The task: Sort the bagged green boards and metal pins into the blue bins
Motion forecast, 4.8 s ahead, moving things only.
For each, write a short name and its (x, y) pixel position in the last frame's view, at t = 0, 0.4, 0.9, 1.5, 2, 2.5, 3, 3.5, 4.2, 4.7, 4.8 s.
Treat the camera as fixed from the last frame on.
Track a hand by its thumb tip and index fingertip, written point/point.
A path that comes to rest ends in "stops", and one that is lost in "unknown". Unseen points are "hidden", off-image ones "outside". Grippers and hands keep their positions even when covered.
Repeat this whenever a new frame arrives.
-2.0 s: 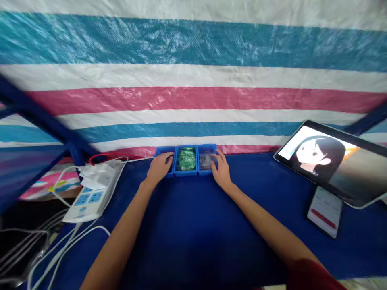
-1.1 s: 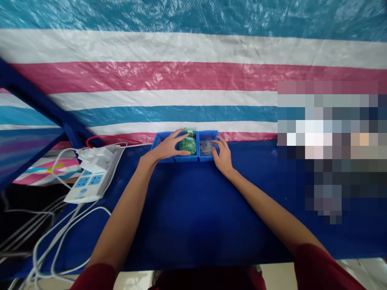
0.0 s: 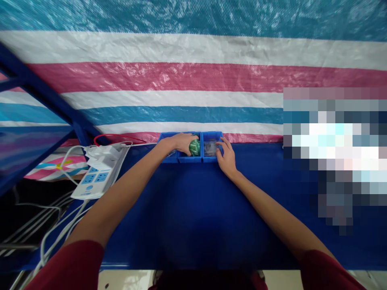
bunch of bagged green boards: (193, 147) (193, 143) (186, 152) (192, 175) (189, 179) stops
bunch of small clear bags: (210, 148) (210, 148) (210, 149) (210, 148) (206, 170) (205, 178) (212, 180) (212, 180) (210, 182) (205, 180) (203, 180)
few bagged green boards: hidden hidden hidden (189, 146) (189, 146) (189, 146) (191, 146) (191, 141) (187, 172) hidden hidden
few small clear bags: hidden hidden hidden hidden (210, 149) (210, 149) (210, 150) (210, 149) (206, 170) hidden hidden
left hand: (190, 156)/(198, 143) (193, 149)/(196, 142) (188, 155)/(191, 144) (190, 187)/(194, 165) (170, 179)/(183, 162) (183, 193)/(189, 175) (189, 153)/(191, 139) (189, 140)/(191, 139) (175, 188)/(184, 173) (186, 196)/(189, 170) (185, 194)/(188, 170)
right hand: (218, 150)/(215, 145) (218, 150)/(215, 145) (211, 154)/(205, 147) (212, 150)/(207, 147) (204, 169)/(197, 166) (205, 188)/(204, 166) (214, 150)/(210, 141) (212, 150)/(208, 148) (209, 168)/(205, 163) (204, 195)/(201, 169) (203, 193)/(200, 168)

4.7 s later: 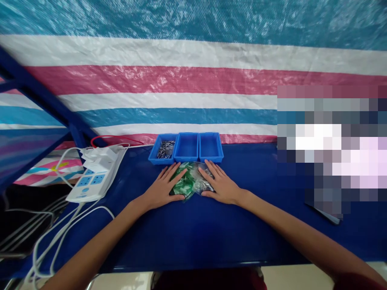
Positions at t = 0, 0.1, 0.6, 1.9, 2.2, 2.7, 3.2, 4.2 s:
blue plastic bin: (164, 149) (164, 149) (164, 149) (166, 147) (166, 149) (167, 137) (194, 153) (192, 150)
bunch of metal pins: (166, 149) (166, 149) (166, 149) (169, 147) (168, 148) (167, 139) (195, 158) (194, 161)
left hand: (184, 196)/(187, 170) (183, 194)/(186, 170) (169, 170)/(175, 161) (169, 157)/(170, 157) (162, 162)/(164, 162) (177, 162)/(178, 160) (204, 182)/(209, 173) (199, 189)/(212, 179)
right hand: (202, 194)/(199, 169) (201, 193)/(197, 169) (207, 183)/(204, 167) (215, 156)/(216, 146) (215, 156)/(215, 146) (203, 154)/(199, 146) (208, 154)/(204, 144) (203, 161)/(200, 141)

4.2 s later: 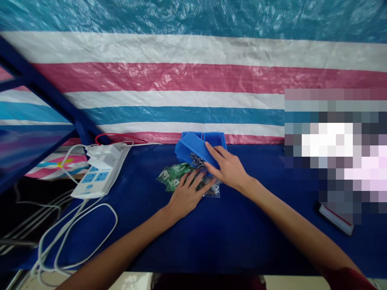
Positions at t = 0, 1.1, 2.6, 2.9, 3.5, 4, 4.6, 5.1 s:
blue plastic bin: (195, 152) (195, 156) (202, 143) (190, 145) (166, 147) (164, 148) (170, 146) (169, 147)
bunch of metal pins: (197, 162) hidden (201, 173) stops
left hand: (201, 190)/(214, 181) (204, 188)/(209, 179) (196, 183)/(198, 180) (186, 169)/(191, 167) (159, 157)/(163, 159) (154, 157)/(161, 158) (159, 161)/(170, 157) (178, 181)/(182, 162)
right hand: (206, 163)/(204, 142) (202, 171)/(199, 150) (213, 154)/(217, 130) (207, 152)/(207, 138) (223, 160)/(223, 148) (222, 159)/(222, 147) (223, 158)/(222, 148) (214, 191)/(213, 166)

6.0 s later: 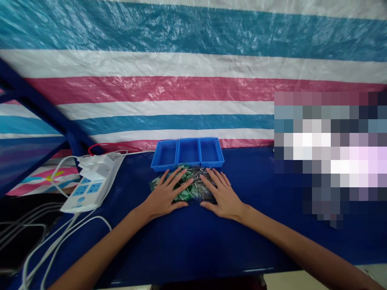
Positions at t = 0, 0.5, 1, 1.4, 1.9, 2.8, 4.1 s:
bunch of small clear bags: (204, 187) (202, 186) (203, 187) (205, 184) (205, 182) stops
thin metal pin: (206, 209) (206, 209) (206, 209) (199, 203) hidden hidden hidden
left hand: (187, 203)/(193, 180) (188, 206)/(193, 178) (184, 199)/(188, 177) (186, 198)/(189, 176) (181, 201)/(182, 176) (183, 197)/(181, 172) (181, 195)/(185, 176)
right hand: (201, 203)/(200, 176) (200, 201)/(202, 173) (200, 206)/(201, 175) (197, 201)/(200, 172) (194, 195)/(194, 171) (198, 203)/(192, 178) (204, 194)/(199, 176)

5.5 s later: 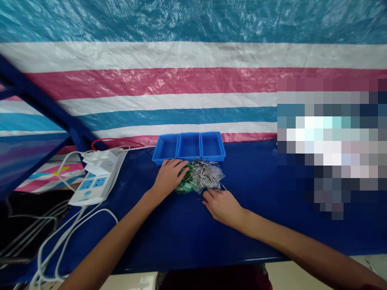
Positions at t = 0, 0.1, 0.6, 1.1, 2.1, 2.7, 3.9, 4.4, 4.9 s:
thin metal pin: (204, 198) (204, 197) (192, 155) (190, 152) (189, 154) (191, 157) (193, 155) stops
left hand: (188, 168)/(189, 164) (189, 167)/(189, 162) (189, 156)/(190, 153) (185, 154)/(185, 155) (184, 157)/(185, 159) (184, 158)/(185, 158) (193, 157)/(191, 158) (194, 160)/(192, 159) (190, 159)/(191, 158)
right hand: (204, 204)/(206, 201) (206, 201)/(207, 201) (195, 155)/(195, 157) (192, 150)/(193, 155) (193, 155)/(193, 158) (194, 157)/(197, 163) (204, 151)/(203, 156) (199, 156)/(198, 161) (201, 155)/(201, 158)

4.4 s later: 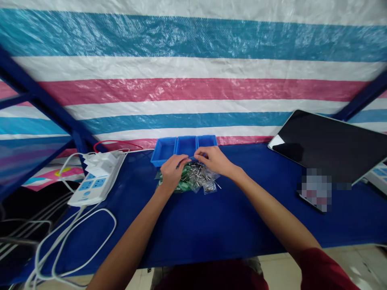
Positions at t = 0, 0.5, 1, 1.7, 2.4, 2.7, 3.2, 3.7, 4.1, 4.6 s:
thin metal pin: (191, 157) (191, 156) (191, 156) (191, 151) (192, 158) (192, 159) (172, 140) (164, 147) stops
left hand: (190, 160)/(189, 159) (187, 158)/(188, 158) (186, 158)/(187, 159) (190, 155)/(191, 153) (190, 161)/(189, 159) (189, 160)/(188, 158) (170, 147)/(170, 146) (174, 157)/(174, 160) (177, 152)/(178, 153) (189, 162)/(189, 162)
right hand: (196, 156)/(195, 160) (197, 155)/(198, 158) (196, 155)/(198, 161) (202, 148)/(204, 154) (196, 156)/(197, 160) (197, 158)/(197, 160) (203, 147)/(201, 148) (213, 159)/(210, 155) (200, 161)/(197, 161) (202, 158)/(202, 160)

